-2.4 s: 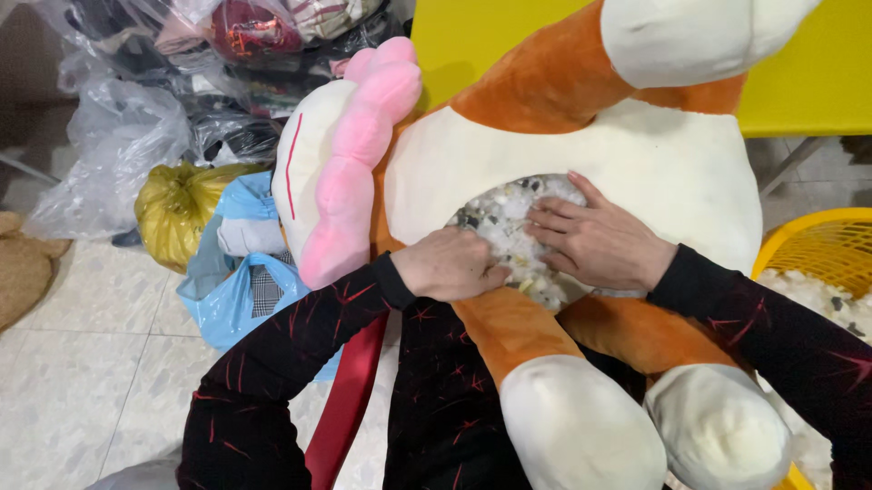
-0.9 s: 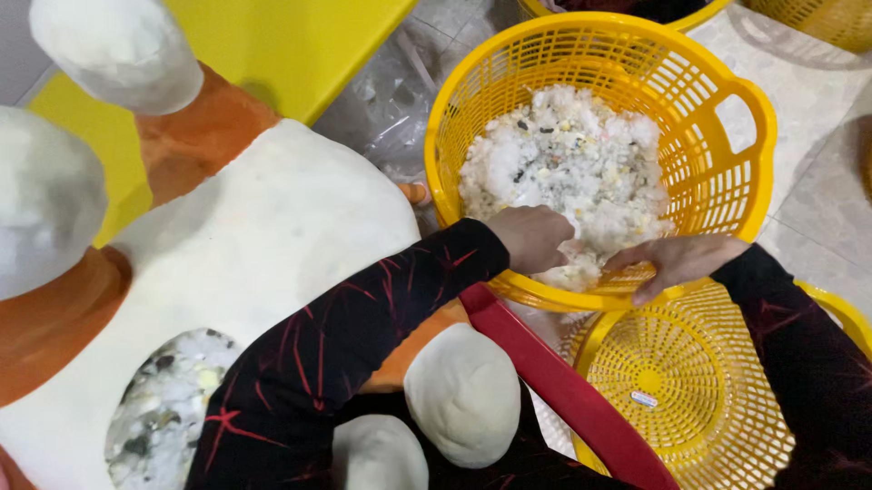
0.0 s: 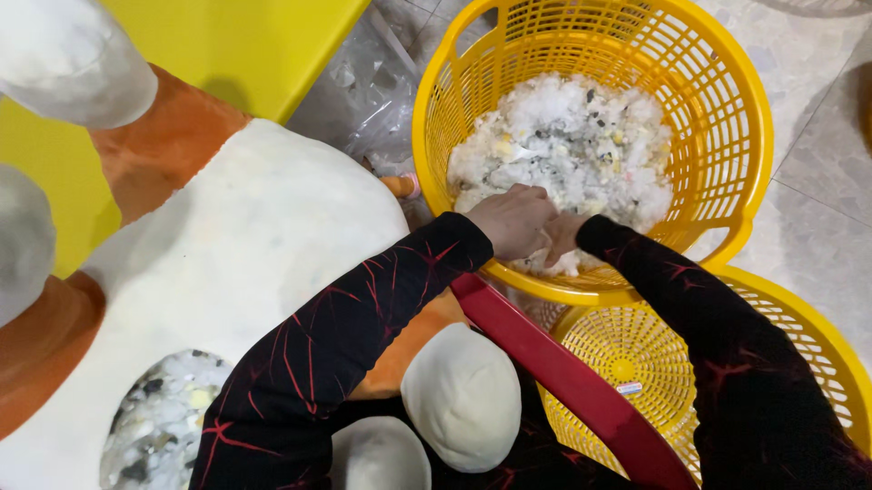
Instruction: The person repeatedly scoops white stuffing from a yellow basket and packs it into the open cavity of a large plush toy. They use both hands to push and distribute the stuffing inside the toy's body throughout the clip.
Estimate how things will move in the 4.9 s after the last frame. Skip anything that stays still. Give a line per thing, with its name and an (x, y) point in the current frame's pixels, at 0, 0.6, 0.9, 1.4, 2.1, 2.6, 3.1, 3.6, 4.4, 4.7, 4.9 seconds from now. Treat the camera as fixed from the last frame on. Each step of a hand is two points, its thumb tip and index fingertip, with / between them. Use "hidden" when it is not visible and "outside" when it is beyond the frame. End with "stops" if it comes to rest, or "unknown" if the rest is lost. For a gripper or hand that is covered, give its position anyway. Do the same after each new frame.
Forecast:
large orange and white plush toy: (184, 293) (184, 293) (184, 293) (184, 293) (227, 275) (209, 280) (212, 276) (210, 265) (195, 277) (201, 275) (204, 267)
clump of white stuffing: hidden (570, 179) (557, 152) outside (123, 448) (74, 484) (82, 472) hidden hidden hidden hidden
left hand: (544, 244)/(545, 225) (543, 152)/(542, 152) (479, 77)/(503, 46) outside (138, 487)/(128, 474) outside outside outside outside outside outside
right hand: (547, 268)/(530, 227) (599, 201)/(582, 188) (610, 156)/(574, 132) (27, 471)/outside (164, 474)/(99, 455) (199, 415)/(100, 397) (164, 451)/(64, 452) outside (197, 430)/(195, 411) (230, 467)/(180, 457) (199, 470)/(183, 457)

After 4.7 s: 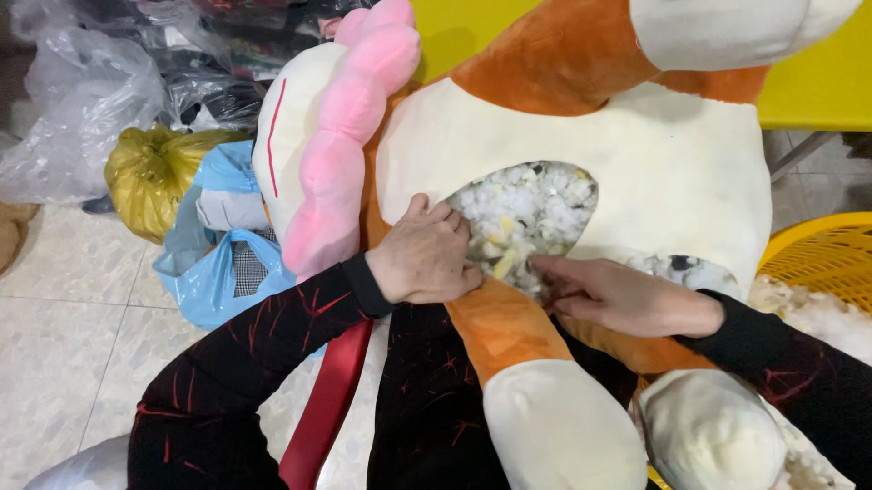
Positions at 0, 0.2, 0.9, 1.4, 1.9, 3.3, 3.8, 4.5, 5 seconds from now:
large orange and white plush toy: (542, 166) (554, 166) (541, 166) (521, 161) (521, 161) (521, 161) (531, 167) (528, 162) (534, 157)
clump of white stuffing: hidden hidden hidden hidden (786, 429) (824, 246) (520, 214) (505, 207) (506, 204)
left hand: (477, 271)/(447, 244) (474, 278)/(478, 215) (484, 257)/(482, 214) (685, 278)/(726, 239) (820, 427)/(830, 412) outside/(864, 188) (499, 242)/(516, 179) (500, 268)/(494, 214) (491, 229)/(462, 201)
right hand: (560, 305)/(523, 258) (531, 279)/(522, 259) (509, 237)/(496, 192) outside (724, 441)/(716, 442) (867, 251)/(860, 202) (549, 240)/(529, 191) (526, 250)/(530, 209) (529, 222)/(546, 160)

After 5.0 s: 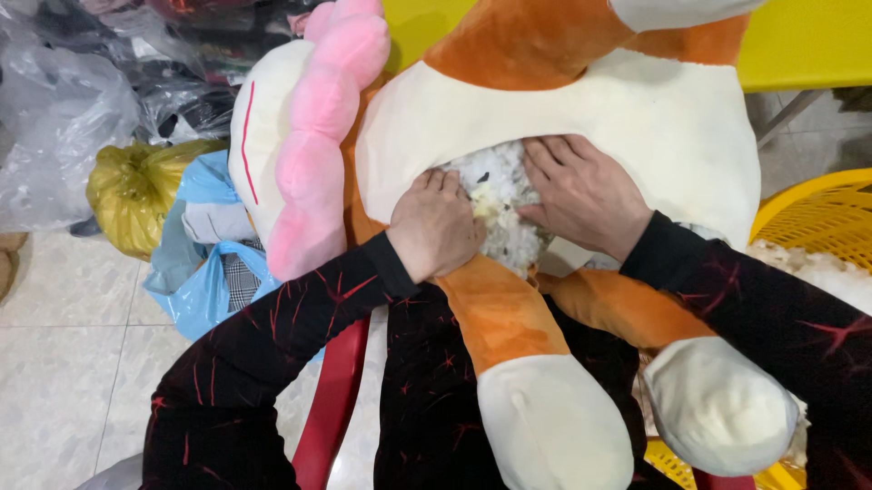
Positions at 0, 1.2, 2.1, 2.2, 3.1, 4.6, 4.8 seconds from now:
large orange and white plush toy: (525, 147) (528, 153) (532, 155) (531, 156) (530, 166) (535, 169) (537, 166)
left hand: (484, 224)/(453, 198) (467, 222)/(470, 183) (413, 252)/(442, 211) (401, 262)/(443, 219) (503, 245)/(529, 194) (488, 424)/(455, 303) (502, 426)/(488, 304)
right hand: (522, 213)/(534, 150) (534, 219)/(503, 170) (472, 237)/(455, 185) (490, 248)/(461, 196) (550, 235)/(538, 184) (452, 256)/(436, 201) (440, 269)/(420, 198)

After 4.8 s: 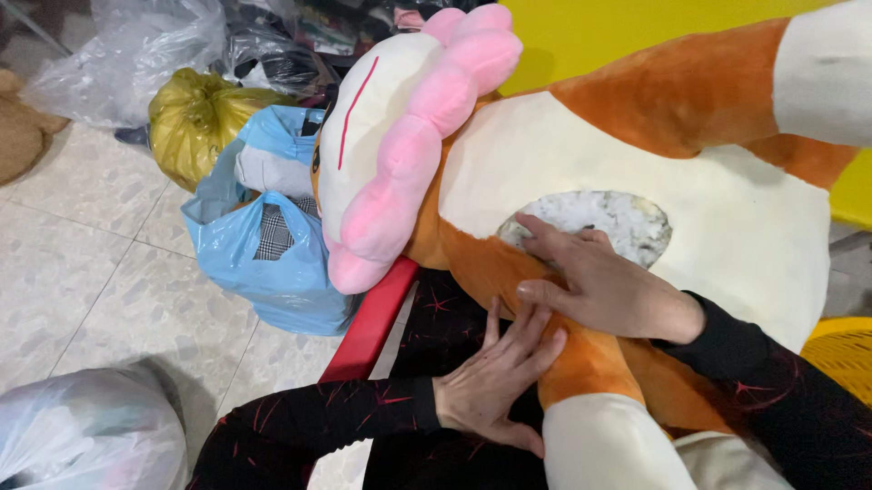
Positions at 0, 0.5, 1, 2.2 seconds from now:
large orange and white plush toy: (597, 211) (577, 212) (581, 215) (604, 224)
left hand: (539, 457)/(555, 334) (540, 466)/(559, 340) (532, 461)/(561, 340) (544, 211)/(539, 159)
right hand: (530, 288)/(520, 214) (510, 297)/(495, 222) (491, 292)/(476, 213) (588, 265)/(583, 215)

